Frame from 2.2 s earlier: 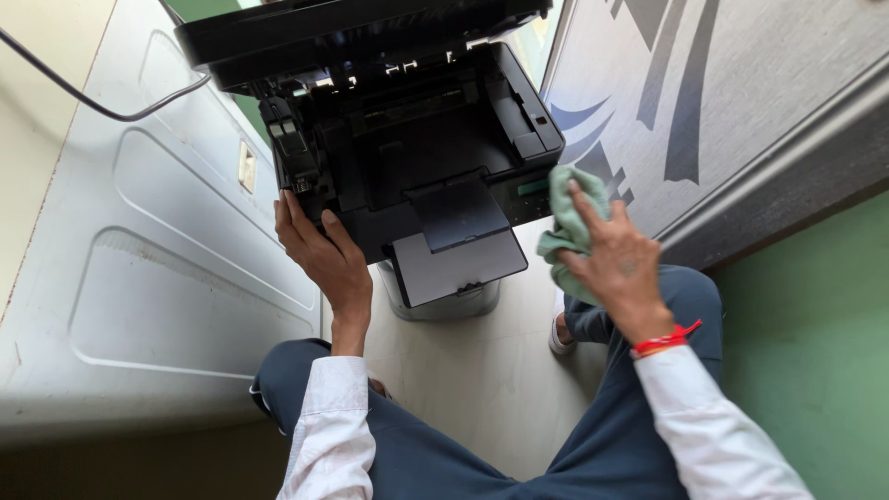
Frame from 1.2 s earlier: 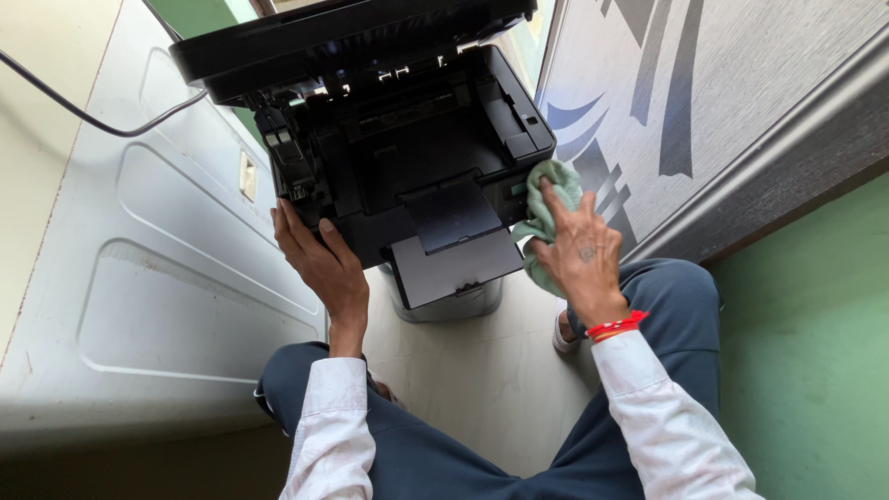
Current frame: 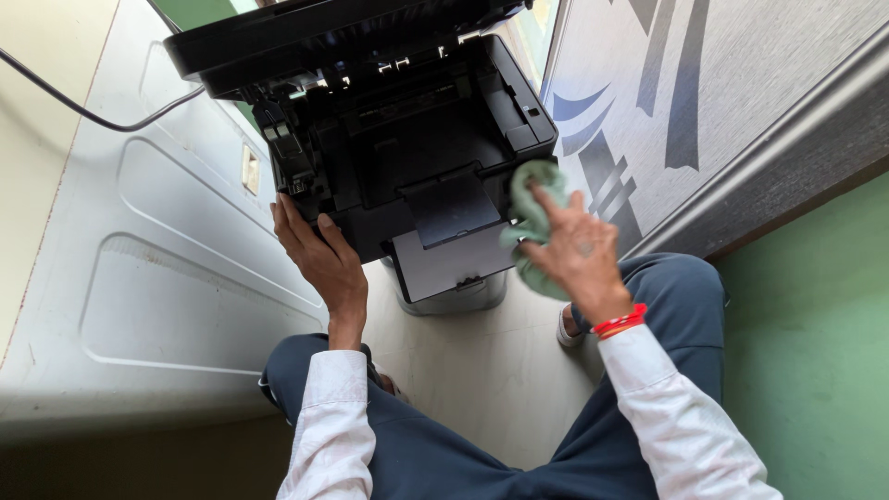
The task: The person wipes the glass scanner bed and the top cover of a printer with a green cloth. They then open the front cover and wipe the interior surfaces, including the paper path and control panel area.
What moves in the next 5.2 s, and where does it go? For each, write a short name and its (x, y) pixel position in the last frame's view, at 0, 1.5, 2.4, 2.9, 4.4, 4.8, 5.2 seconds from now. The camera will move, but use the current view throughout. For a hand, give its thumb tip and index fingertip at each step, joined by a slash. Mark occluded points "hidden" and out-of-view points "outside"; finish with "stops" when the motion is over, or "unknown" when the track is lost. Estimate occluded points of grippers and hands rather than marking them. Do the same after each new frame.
green cloth: (536, 222) (542, 211) (512, 259) (531, 251) (523, 231) (554, 219) (567, 226)
right hand: (520, 247)/(536, 183) (522, 233)/(537, 171) (502, 286)/(503, 224) (512, 273)/(528, 208) (514, 229)/(527, 189) (547, 204)/(566, 178) (562, 208)/(578, 199)

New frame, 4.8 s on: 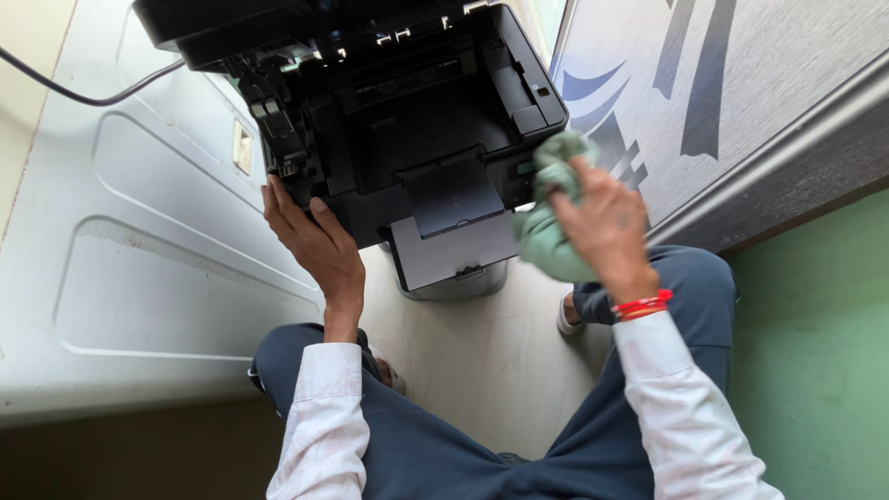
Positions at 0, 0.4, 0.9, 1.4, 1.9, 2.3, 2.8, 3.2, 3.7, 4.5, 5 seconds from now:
green cloth: (557, 206) (571, 214) (580, 206) (575, 206) (574, 234) (582, 227) (581, 226) (574, 228) (559, 207) (519, 224) (642, 64)
right hand: (551, 189)/(572, 162) (566, 194)/(583, 185) (577, 200)/(576, 150) (572, 207)/(564, 150) (568, 232)/(574, 180) (571, 230)/(560, 157) (570, 224)/(560, 154) (561, 230)/(560, 158) (546, 212)/(575, 145) (510, 227)/(515, 178) (652, 43)/outside

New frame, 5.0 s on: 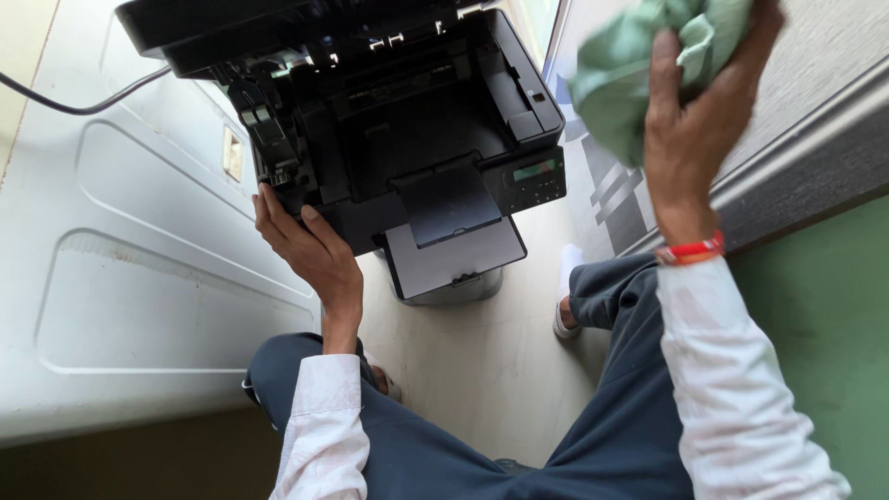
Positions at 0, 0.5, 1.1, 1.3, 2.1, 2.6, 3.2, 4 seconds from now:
green cloth: (646, 69) (523, 76) (526, 59) (520, 61) (503, 74) (525, 42) (548, 36) (539, 19)
right hand: (657, 49)/(736, 2) (519, 147)/(541, 51) (543, 113)/(545, 71) (543, 89)/(545, 80) (495, 115)/(487, 59) (500, 66)/(488, 42) (522, 59)/(518, 36) (514, 36)/(514, 19)

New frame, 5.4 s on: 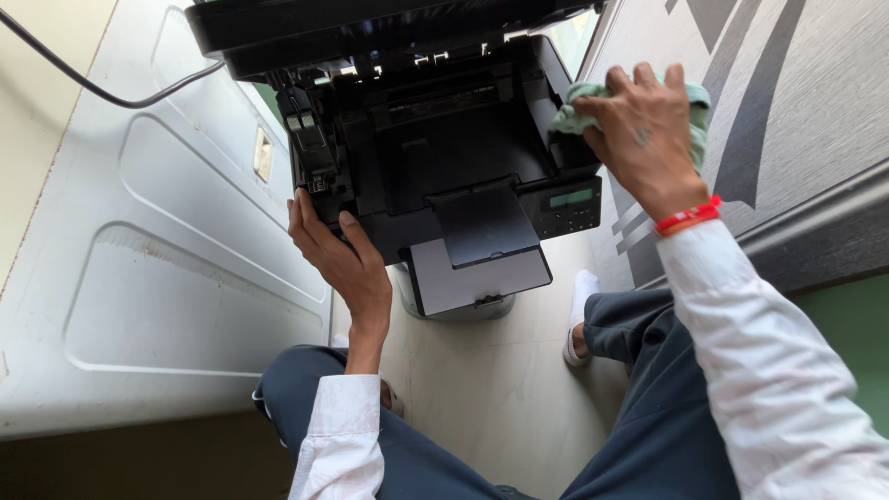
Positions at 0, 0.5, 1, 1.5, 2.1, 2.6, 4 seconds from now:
green cloth: (622, 114) (591, 165) (439, 159) (460, 129) (466, 140) (462, 124) (455, 153)
left hand: (343, 215)/(301, 192) (337, 216)/(290, 194) (326, 214)/(287, 197) (317, 215)/(284, 199) (324, 217)/(286, 200) (319, 218)/(286, 202) (335, 218)/(290, 199)
right hand: (586, 136)/(583, 111) (580, 185)/(578, 157) (423, 187)/(414, 157) (415, 161)/(407, 141) (398, 167)/(401, 141) (404, 149)/(406, 142) (422, 201)/(399, 189)

